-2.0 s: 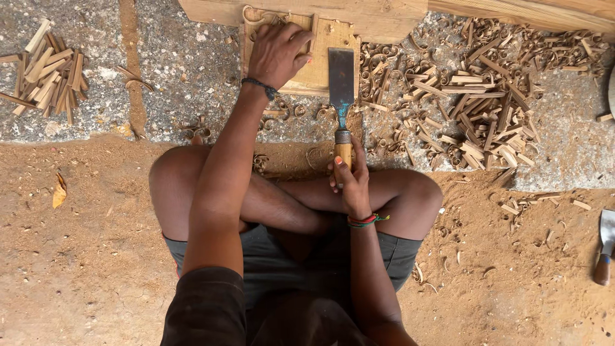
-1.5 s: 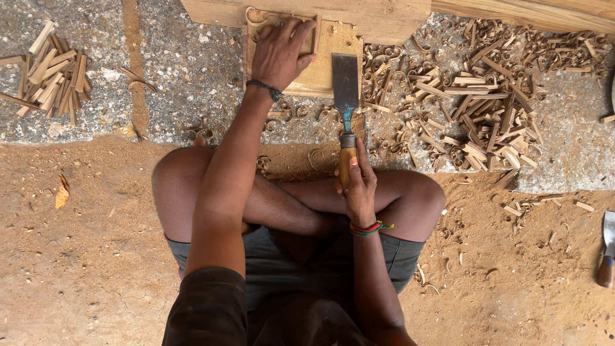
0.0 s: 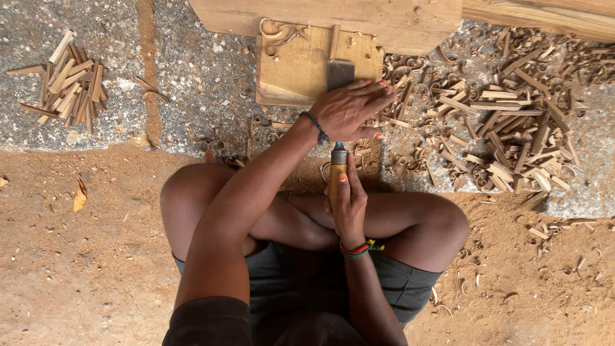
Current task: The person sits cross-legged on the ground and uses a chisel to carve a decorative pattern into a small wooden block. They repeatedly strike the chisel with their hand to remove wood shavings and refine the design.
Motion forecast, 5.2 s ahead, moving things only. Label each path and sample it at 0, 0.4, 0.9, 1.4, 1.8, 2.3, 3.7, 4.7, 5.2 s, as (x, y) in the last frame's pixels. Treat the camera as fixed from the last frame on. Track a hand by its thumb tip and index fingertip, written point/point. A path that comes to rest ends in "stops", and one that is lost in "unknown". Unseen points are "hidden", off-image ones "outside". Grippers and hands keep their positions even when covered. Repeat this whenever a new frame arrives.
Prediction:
wide chisel with wooden handle: (339, 133) (341, 118) (340, 111) (462, 126) (394, 144) (387, 139) (351, 142) (346, 125) (343, 117)
left hand: (379, 134)/(394, 89) (377, 125)/(393, 72) (382, 115)/(398, 65) (328, 70)/(316, 44) (340, 86)/(334, 53) (339, 76)/(340, 48) (395, 146)/(379, 135) (390, 133)/(359, 121) (391, 118)/(372, 106)
right hand: (343, 174)/(349, 154) (347, 158)/(353, 138) (344, 148)/(348, 126) (449, 181)/(441, 156) (399, 186)/(402, 163) (391, 180)/(395, 157) (359, 184)/(363, 163) (343, 164)/(354, 144) (339, 154)/(349, 133)

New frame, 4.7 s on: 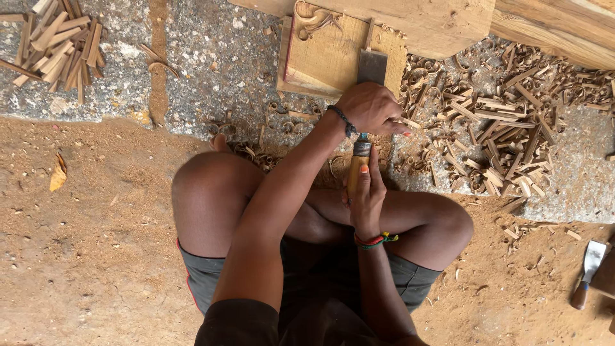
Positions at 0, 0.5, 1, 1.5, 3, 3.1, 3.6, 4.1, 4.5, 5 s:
wide chisel with wooden handle: (366, 125) (363, 117) (449, 137) (409, 154) (374, 149) (373, 148) stops
small wooden strip: (370, 35) (370, 35) (370, 35) (368, 48) (384, 58) stops
left hand: (407, 135)/(376, 122) (408, 121)/(388, 107) (373, 83)/(375, 57) (364, 82)/(358, 62) (413, 159)/(389, 151) (413, 156)/(392, 149) (409, 152)/(390, 146) stops
right hand: (367, 164)/(374, 144) (364, 154)/(371, 133) (441, 180)/(443, 157) (410, 193)/(411, 172) (386, 190)/(384, 169) (386, 189)/(383, 168) stops

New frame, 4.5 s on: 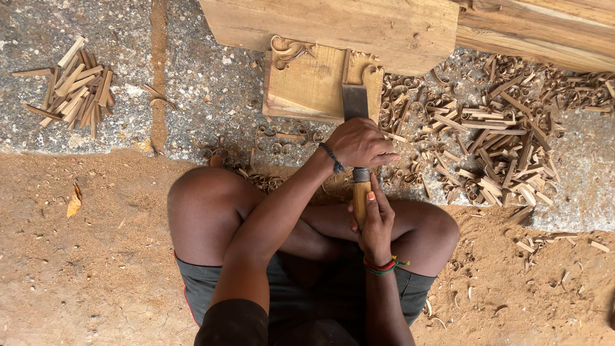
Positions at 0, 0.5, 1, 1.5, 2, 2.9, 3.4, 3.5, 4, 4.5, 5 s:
wide chisel with wooden handle: (359, 154) (358, 153) (359, 152) (359, 152) (357, 154) (352, 131) (357, 134) (377, 137) (367, 159) (360, 153) (361, 152)
left hand: (396, 159)/(378, 154) (397, 156)/(379, 152) (397, 154)/(379, 150) (396, 154)/(378, 150) (395, 150)/(374, 148) (394, 124)/(374, 123) (397, 139)/(382, 133) (417, 147)/(396, 142) (406, 162)/(387, 157) (399, 153)/(380, 149) (399, 155)/(389, 150)
right hand: (372, 193)/(370, 174) (372, 191)/(369, 174) (374, 188)/(369, 172) (374, 189)/(371, 172) (366, 191)/(368, 173) (353, 170)/(357, 151) (368, 166)/(365, 146) (381, 171)/(379, 150) (380, 191)/(380, 170) (373, 186)/(372, 167) (374, 186)/(374, 167)

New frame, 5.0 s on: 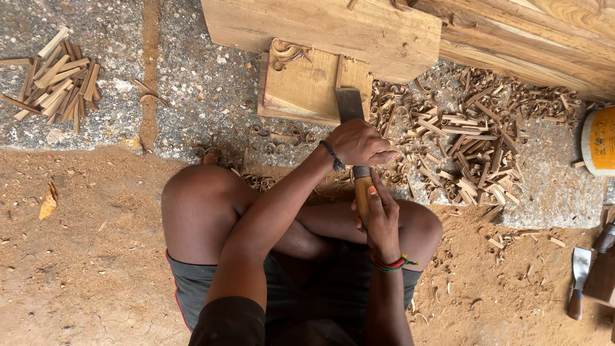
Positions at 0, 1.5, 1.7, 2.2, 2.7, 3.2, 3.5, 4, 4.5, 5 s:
wide chisel with wooden handle: (357, 155) (360, 153) (357, 152) (354, 147) (352, 139) (353, 136) (353, 135) (375, 159) (375, 156) (372, 153)
small wooden strip: (339, 71) (339, 71) (339, 71) (339, 71) (339, 71) (344, 74) (347, 76) (351, 78) (354, 75) (344, 70)
left hand: (394, 157)/(383, 153) (395, 152)/(375, 152) (394, 154)/(380, 150) (388, 152)/(370, 147) (387, 146)/(379, 138) (388, 147)/(366, 139) (388, 144)/(370, 133) (343, 103)/(341, 84) (347, 102)/(345, 83) (335, 92)/(345, 64)
right hand: (372, 187)/(370, 169) (372, 188)/(371, 168) (367, 186)/(368, 166) (364, 181)/(366, 164) (360, 173)/(362, 156) (358, 168)/(362, 149) (361, 168)/(362, 149) (378, 194)/(381, 175) stops

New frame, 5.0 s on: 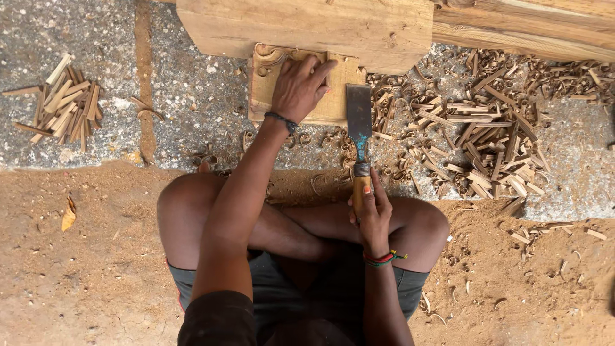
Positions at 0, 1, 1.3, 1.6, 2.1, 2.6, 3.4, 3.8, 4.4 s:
wide chisel with wooden handle: (361, 150) (346, 152) (345, 154) (341, 151) (346, 146) (339, 149) (348, 124) (362, 134) (353, 154)
left hand: (324, 89)/(331, 61) (384, 155)/(360, 149) (385, 155)/(360, 150) (382, 152)/(357, 147) (381, 139)/(360, 141) (376, 143)/(354, 143) (381, 129)/(367, 128) (396, 140)/(385, 135) (389, 152)/(374, 148)
right hand: (367, 186)/(371, 168) (356, 189)/(358, 170) (355, 191)/(358, 172) (348, 188)/(352, 170) (357, 180)/(360, 163) (344, 182)/(349, 165) (352, 168)/(355, 149) (366, 172)/(366, 152) (364, 191)/(367, 171)

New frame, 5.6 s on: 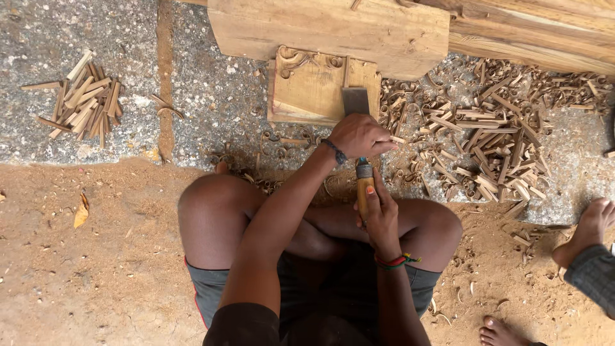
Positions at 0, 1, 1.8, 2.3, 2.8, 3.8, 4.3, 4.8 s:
wide chisel with wooden handle: (361, 153) (358, 142) (363, 133) (375, 161) (374, 157) (373, 156) (360, 150) (356, 136)
left hand: (395, 148)/(375, 148) (393, 139)/(372, 137) (390, 138)/(382, 127) (351, 100)/(346, 79) (350, 99)/(347, 78) (344, 92)/(343, 59) (394, 145)/(392, 124) (386, 115)/(378, 115)
right hand: (371, 189)/(373, 171) (366, 174)/(368, 158) (370, 169)/(372, 150) (376, 199)/(382, 179) (376, 193)/(382, 173) (378, 191)/(381, 173) (369, 188)/(370, 169) (361, 169)/(366, 153)

